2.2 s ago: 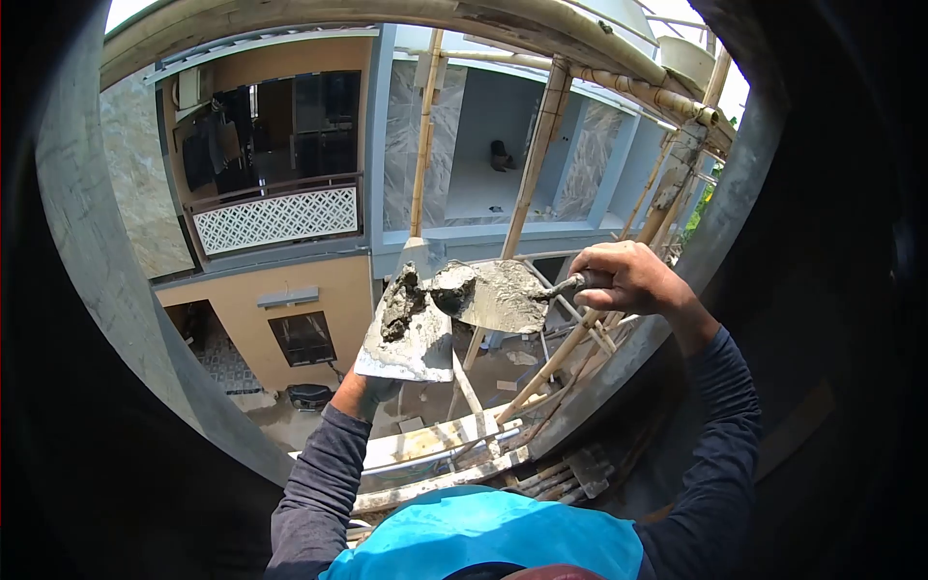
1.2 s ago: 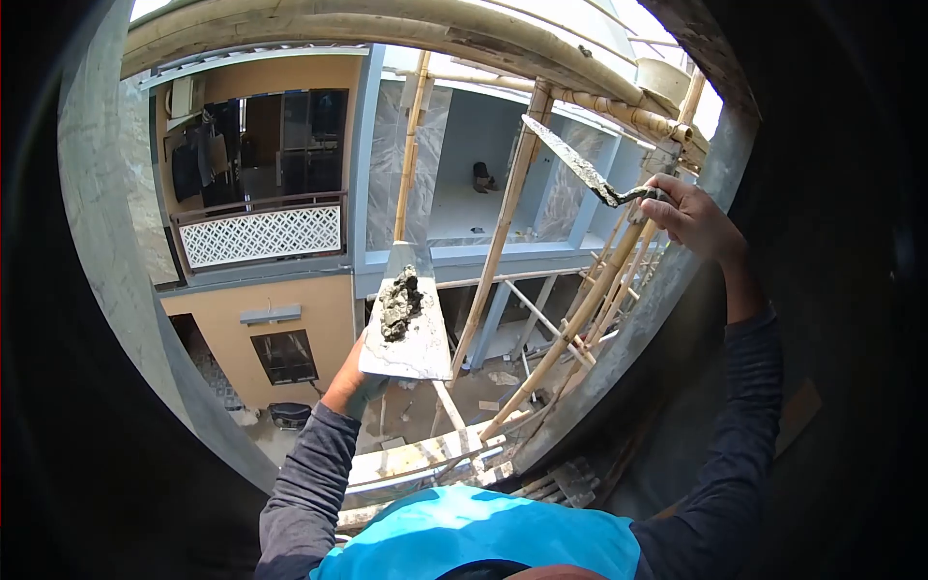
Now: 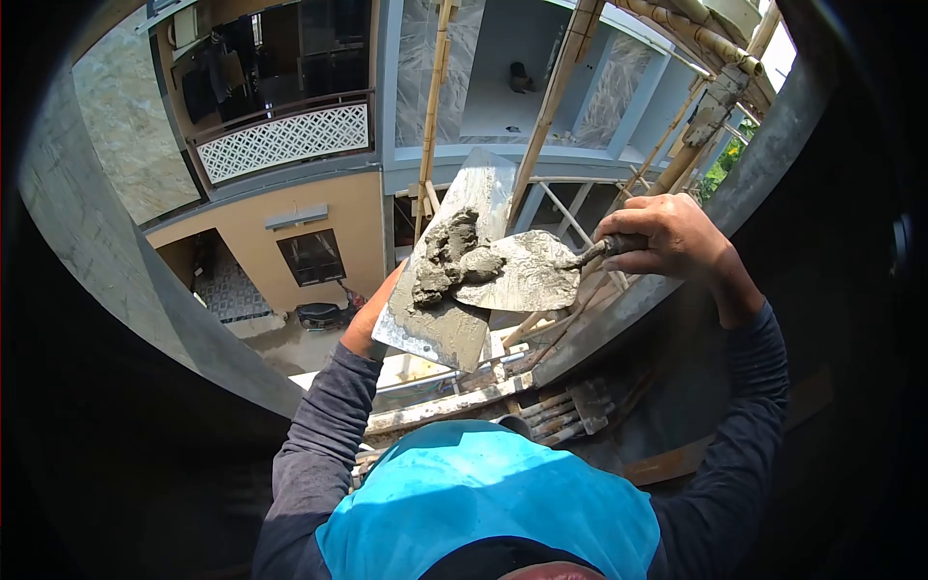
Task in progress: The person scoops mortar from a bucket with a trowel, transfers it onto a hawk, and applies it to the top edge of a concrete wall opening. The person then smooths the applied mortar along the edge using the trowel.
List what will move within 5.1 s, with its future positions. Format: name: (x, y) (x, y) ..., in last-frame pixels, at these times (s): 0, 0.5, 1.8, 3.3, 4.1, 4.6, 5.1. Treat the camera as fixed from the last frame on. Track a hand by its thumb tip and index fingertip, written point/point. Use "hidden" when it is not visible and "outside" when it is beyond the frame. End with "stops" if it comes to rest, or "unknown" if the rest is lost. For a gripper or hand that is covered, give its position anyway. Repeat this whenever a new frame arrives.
round-tipped masonry trowel: (531, 271) (536, 241) (571, 179) (555, 260) outside hidden hidden
rectangular metal hawk: (451, 261) (441, 245) (444, 259) (450, 288) (427, 279) (438, 284) (424, 288)
left hand: (430, 257)/(450, 246) (424, 227)/(458, 222) (427, 267)/(441, 245) (443, 283)/(461, 258) (436, 286)/(447, 258) (442, 292)/(452, 260) (429, 290)/(441, 266)
right hand: (618, 265)/(608, 231) (623, 249)/(617, 214) (664, 208)/(669, 172) (623, 271)/(620, 241) (810, 60)/(817, 54) unknown

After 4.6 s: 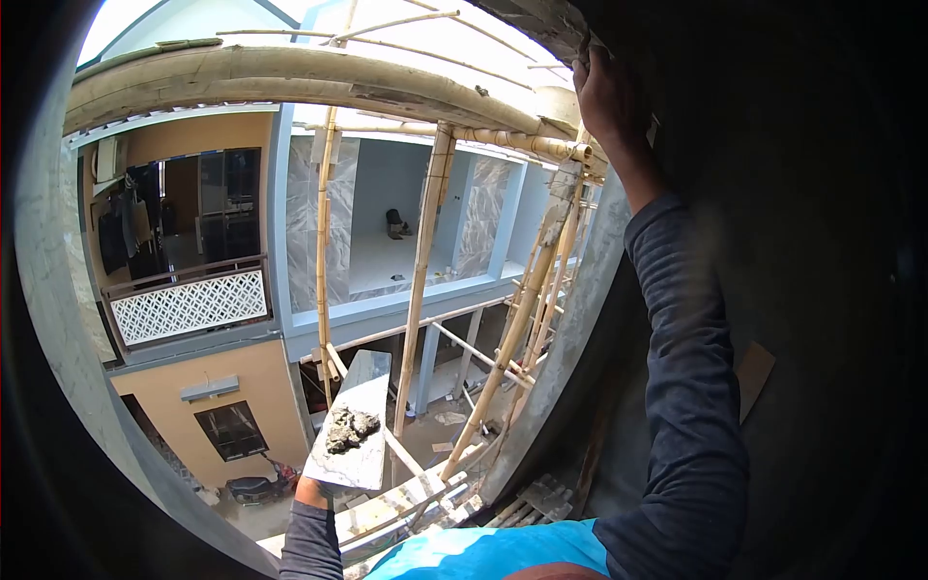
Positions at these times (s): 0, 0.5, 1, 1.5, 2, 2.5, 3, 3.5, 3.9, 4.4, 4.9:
round-tipped masonry trowel: (558, 32) (577, 39) (594, 50) (585, 52) (602, 61) (569, 40) (566, 295) (451, 413) (403, 406) (396, 439) (388, 409)
rectangular metal hawk: (354, 423) (343, 429) (343, 430) (350, 429) (343, 433) (346, 432) (350, 428) (338, 425) (337, 430) (339, 439) (334, 426)
left hand: (358, 428)/(360, 402) (348, 430)/(352, 409) (358, 444)/(362, 434) (368, 447)/(370, 427) (360, 452)/(358, 431) (354, 449)/(356, 429) (359, 437)/(362, 420) (336, 445)/(336, 431) (336, 438)/(337, 427) (334, 444)/(347, 433) (318, 422)/(344, 415)
right hand: (576, 60)/(591, 47) (589, 77)/(603, 64) (609, 88)/(623, 76) (595, 96)/(609, 81) (608, 105)/(622, 93) (583, 79)/(595, 67) (569, 334)/(571, 333) (483, 448)/(480, 441) (452, 414)/(451, 401) (445, 429)/(440, 418) (444, 400)/(436, 384)

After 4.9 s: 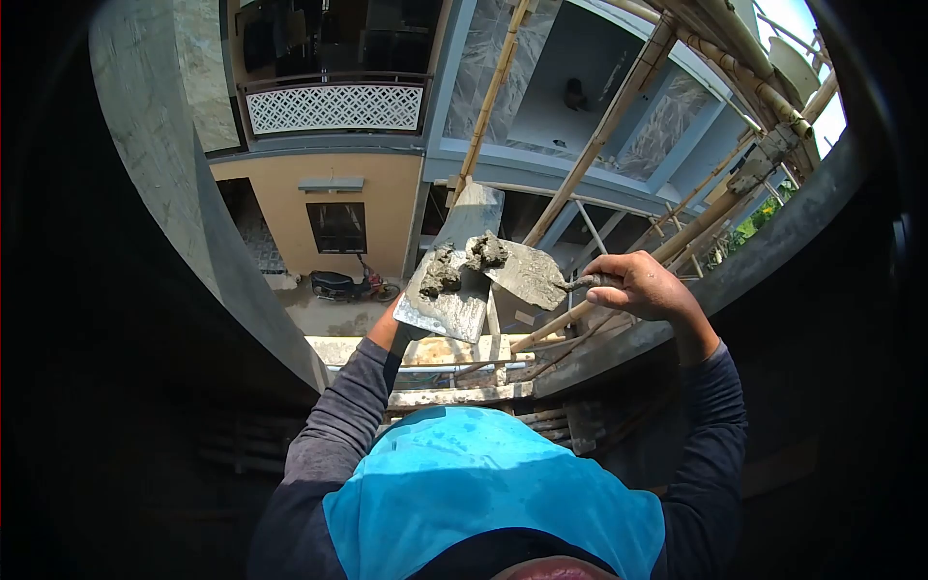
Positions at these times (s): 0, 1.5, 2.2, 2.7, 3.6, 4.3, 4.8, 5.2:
round-tipped masonry trowel: (528, 274) (637, 34) (470, 350) (468, 334) (489, 280) outside hidden hidden
rectangular metal hawk: (455, 264) (442, 274) (448, 282) (454, 278) (398, 305) (369, 333) (396, 346) (384, 350)
left hand: (440, 252)/(472, 256) (430, 283)/(451, 274) (444, 301)/(441, 272) (430, 286)/(438, 270) (371, 311)/(382, 293) (350, 350)/(352, 333) (376, 358)/(379, 343) (367, 362)/(369, 348)
right hand: (592, 295)/(590, 273) (709, 87)/(715, 87) (529, 353)/(525, 338) (528, 333)/(524, 312) (553, 294)/(553, 272) (782, 25)/(771, 39) unknown

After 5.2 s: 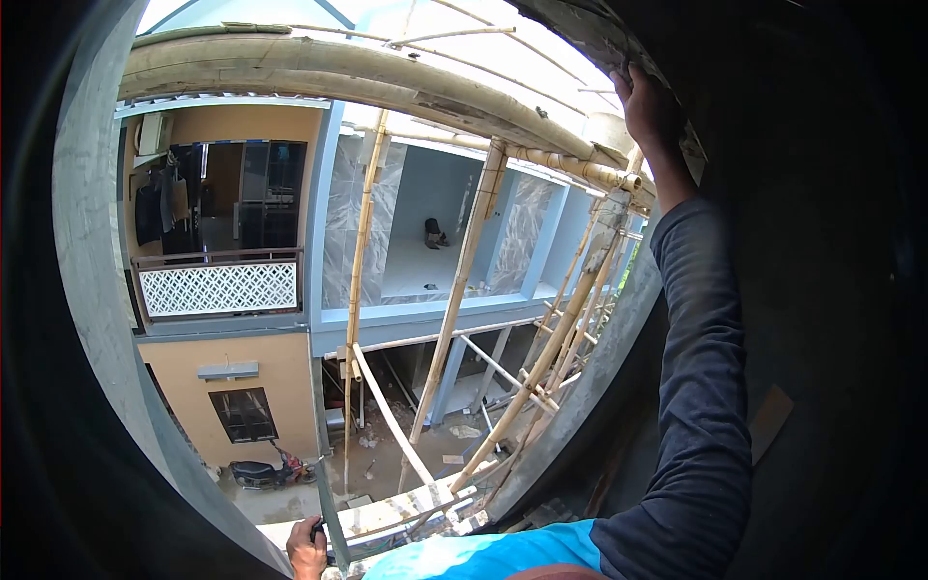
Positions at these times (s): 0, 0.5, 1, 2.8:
round-tipped masonry trowel: (597, 36) (569, 61) (548, 51) outside
rectangular metal hawk: (331, 515) (331, 505) (328, 518) (340, 544)
left hand: (319, 529)/(316, 516) (319, 520)/(317, 508) (318, 533)/(315, 522) (347, 553)/(352, 552)
right hand: (614, 73)/(628, 70) (589, 104)/(607, 104) (575, 68)/(593, 91) outside

